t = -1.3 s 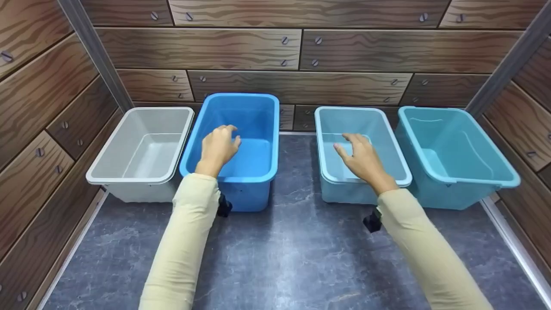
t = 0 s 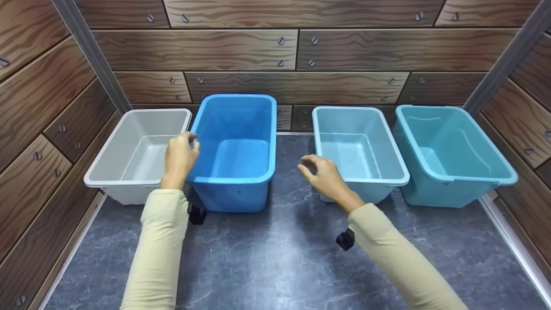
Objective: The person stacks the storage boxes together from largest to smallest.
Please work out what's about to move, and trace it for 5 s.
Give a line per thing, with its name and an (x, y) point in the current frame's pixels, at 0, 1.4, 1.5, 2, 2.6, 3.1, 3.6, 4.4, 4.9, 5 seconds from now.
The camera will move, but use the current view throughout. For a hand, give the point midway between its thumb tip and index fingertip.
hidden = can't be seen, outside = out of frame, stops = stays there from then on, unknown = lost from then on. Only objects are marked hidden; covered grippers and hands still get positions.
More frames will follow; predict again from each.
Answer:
large bright blue plastic box: (233, 152) (233, 152) (233, 152) (233, 151) (234, 151) (237, 152) (243, 152) (253, 153) (258, 153) (260, 153)
left hand: (207, 143) (195, 152) (196, 152) (197, 153) (197, 153) (202, 154) (208, 154) (219, 156) (224, 157) (225, 157)
right hand: (306, 168) (280, 171) (279, 171) (276, 171) (277, 171) (282, 172) (289, 171) (301, 172) (307, 173) (308, 173)

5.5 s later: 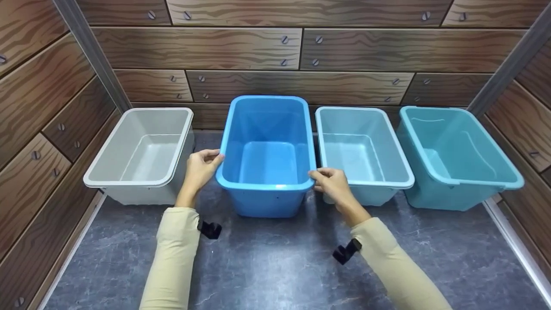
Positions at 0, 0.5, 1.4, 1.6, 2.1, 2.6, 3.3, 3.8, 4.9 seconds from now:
large bright blue plastic box: (268, 155) (268, 155) (270, 157) (272, 158) (274, 161) (277, 165) (280, 170) (280, 173) (280, 175)
left hand: (233, 158) (232, 156) (236, 159) (237, 160) (241, 164) (242, 168) stops
right hand: (317, 176) (321, 163) (322, 164) (325, 165) (328, 169) (332, 174) (334, 181) stops

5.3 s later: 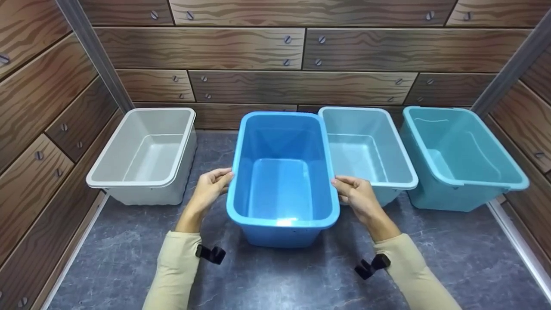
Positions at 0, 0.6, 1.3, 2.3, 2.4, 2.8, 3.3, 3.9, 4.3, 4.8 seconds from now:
left hand: (244, 176) (243, 180) (243, 184) (243, 183) (242, 183) (240, 182) (234, 179) (232, 177) (233, 175) (239, 172)
right hand: (339, 182) (340, 187) (340, 191) (343, 189) (344, 189) (356, 189) (379, 190) (406, 195) (412, 194) (416, 186)

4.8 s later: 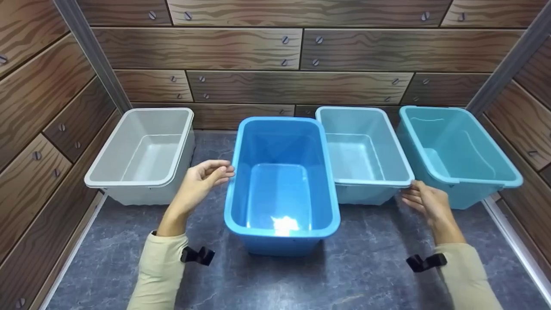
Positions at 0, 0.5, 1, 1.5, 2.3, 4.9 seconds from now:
light blue plastic box: (362, 154) (362, 154) (363, 155) (363, 155) (365, 156) (380, 151)
left hand: (237, 171) (248, 170) (260, 171) (267, 173) (274, 174) (344, 161)

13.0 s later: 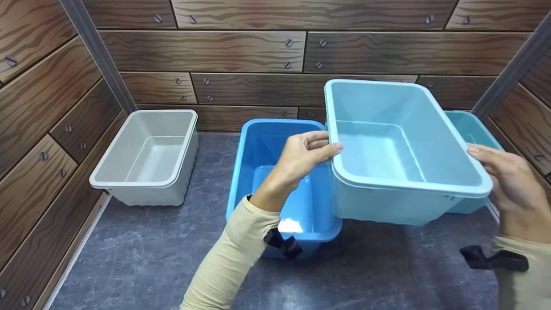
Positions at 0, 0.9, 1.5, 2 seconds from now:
light blue plastic box: (397, 150) (387, 149) (373, 148) (362, 147)
left hand: (344, 145) (333, 144) (320, 143) (308, 143)

